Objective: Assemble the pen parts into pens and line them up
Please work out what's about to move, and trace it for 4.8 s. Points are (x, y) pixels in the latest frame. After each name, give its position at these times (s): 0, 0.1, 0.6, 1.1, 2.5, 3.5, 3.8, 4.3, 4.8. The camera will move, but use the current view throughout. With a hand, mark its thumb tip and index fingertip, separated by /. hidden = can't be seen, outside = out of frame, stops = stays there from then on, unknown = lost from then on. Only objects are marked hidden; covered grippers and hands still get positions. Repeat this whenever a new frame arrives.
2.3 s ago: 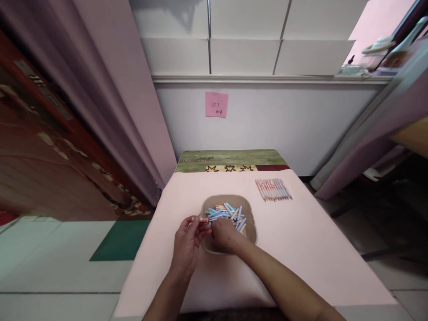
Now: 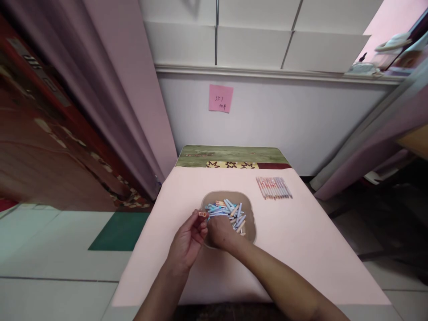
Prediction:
orange patterned pen front section: (203, 214) (203, 214) (217, 212) (226, 219) (227, 220) (203, 212) stops
left hand: (199, 213)/(200, 213) (200, 213)/(201, 213) (215, 209)/(216, 211) (225, 212)/(225, 213) (226, 215)/(228, 217) (202, 210)/(204, 210) stops
right hand: (206, 232)/(206, 230) (206, 232)/(206, 231) (231, 213)/(232, 216) (230, 224)/(233, 233) (232, 220)/(236, 221) (229, 231)/(224, 231) (229, 228)/(225, 227) (231, 228)/(228, 230) (225, 227)/(224, 230)

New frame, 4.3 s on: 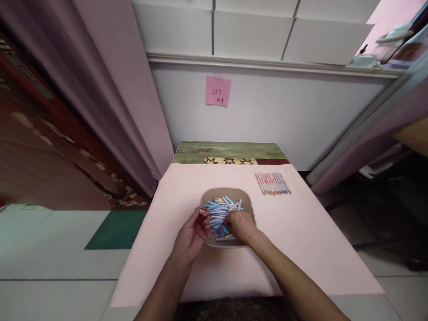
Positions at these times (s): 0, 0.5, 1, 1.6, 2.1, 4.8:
orange patterned pen front section: (204, 212) (204, 213) (216, 214) (225, 218) (208, 209) (218, 229)
left hand: (201, 210)/(203, 210) (202, 210)/(204, 210) (212, 212)/(215, 213) (223, 215)/(226, 214) (208, 209)/(211, 209) (211, 231)/(213, 225)
right hand: (230, 225)/(228, 227) (225, 224)/(223, 227) (231, 212)/(230, 216) (234, 219)/(230, 216) (250, 206)/(245, 205) unknown

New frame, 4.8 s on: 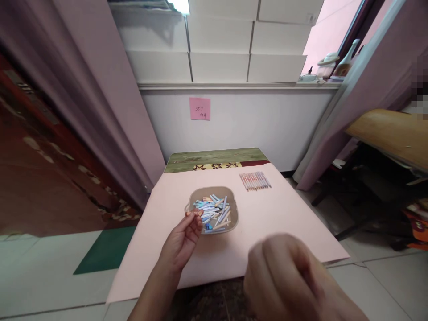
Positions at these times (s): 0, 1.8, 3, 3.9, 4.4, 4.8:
orange patterned pen front section: (199, 213) (185, 197) (195, 188) (198, 190) stops
left hand: (193, 215)/(194, 210) (184, 197)/(185, 195) (193, 190)/(192, 187) (199, 190)/(198, 189) (203, 190)/(204, 190) (199, 191)/(201, 191)
right hand: (252, 312)/(254, 313) (209, 224)/(211, 225) (222, 192)/(220, 193) (221, 195)/(219, 195) (223, 192)/(218, 194) (221, 196)/(220, 196)

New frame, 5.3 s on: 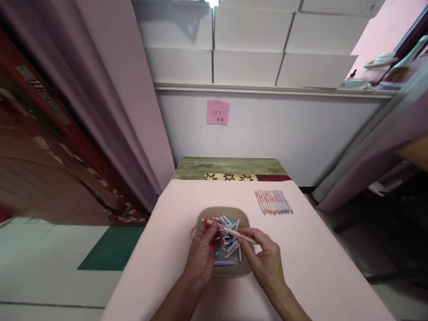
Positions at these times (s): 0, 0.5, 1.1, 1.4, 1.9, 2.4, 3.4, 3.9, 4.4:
orange patterned pen front section: (213, 223) (214, 224) (216, 224) (217, 224) (215, 223) (213, 225) (219, 228) (216, 242) (215, 263)
peach pen barrel: (245, 237) (242, 239) (235, 234) (231, 232) (236, 238) (234, 241) (235, 247) (230, 261) (228, 289)
left hand: (218, 223)/(219, 222) (221, 225)/(221, 222) (224, 225)/(225, 223) (226, 226)/(225, 223) (225, 226)/(223, 222) (224, 229)/(221, 223) (230, 235)/(226, 226) (226, 251)/(230, 251) (224, 278)/(225, 280)
right hand: (241, 238)/(239, 234) (238, 239)/(238, 236) (238, 237)/(238, 234) (240, 236)/(236, 240) (239, 241)/(237, 243) (235, 247)/(239, 240) (235, 255)/(234, 256) (232, 268)/(227, 273) (226, 298)/(224, 298)

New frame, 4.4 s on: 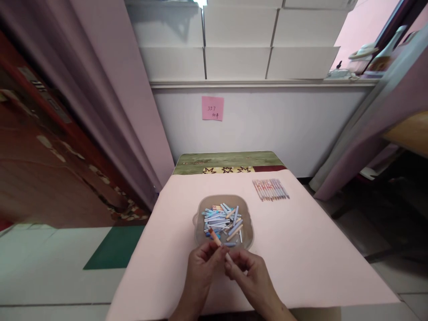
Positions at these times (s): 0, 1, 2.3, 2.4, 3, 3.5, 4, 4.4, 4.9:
orange patterned pen front section: (215, 237) (256, 217) (254, 221) (254, 221) (252, 223) (247, 228) (236, 239) (238, 243) (241, 247)
peach pen barrel: (228, 258) (252, 236) (255, 246) (255, 246) (253, 250) (253, 251) (249, 261) stops
beige tub of pen parts: (224, 224) (224, 224) hidden hidden (226, 245) (230, 250) stops
left hand: (224, 248)/(225, 251) (209, 251)/(214, 253) unknown
right hand: (226, 264)/(225, 267) (249, 237)/(248, 233) (254, 245)/(251, 241) (254, 245)/(251, 241) (251, 247)/(248, 244) (252, 253)/(245, 250) (251, 266)/(246, 259) (248, 266)/(244, 256) (245, 265)/(243, 261)

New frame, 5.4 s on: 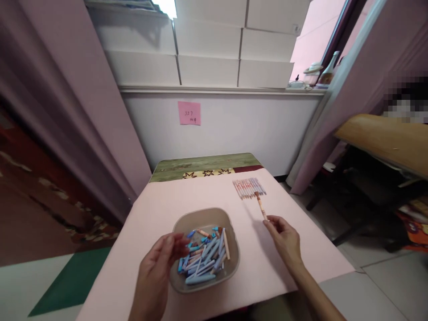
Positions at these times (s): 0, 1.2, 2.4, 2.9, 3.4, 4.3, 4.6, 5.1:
orange patterned pen front section: (259, 202) (271, 204) stops
peach pen barrel: (265, 218) (279, 217) (279, 222) stops
short orange pen grip: hidden hidden hidden hidden (196, 232) (198, 237) (179, 238) (178, 238)
left hand: (175, 237)/(181, 235) (169, 247)/(168, 242) (199, 240)/(200, 241) (198, 239)/(200, 242) (201, 233)/(200, 234) (204, 245)/(201, 242) (186, 240)/(182, 238) (186, 241)/(183, 240)
right hand: (267, 222)/(268, 219) (277, 214)/(281, 213) (240, 236)/(237, 236) (242, 236)/(241, 237) (243, 239)/(240, 239) (232, 239)/(230, 240) (231, 231)/(226, 231) (219, 239)/(218, 244)

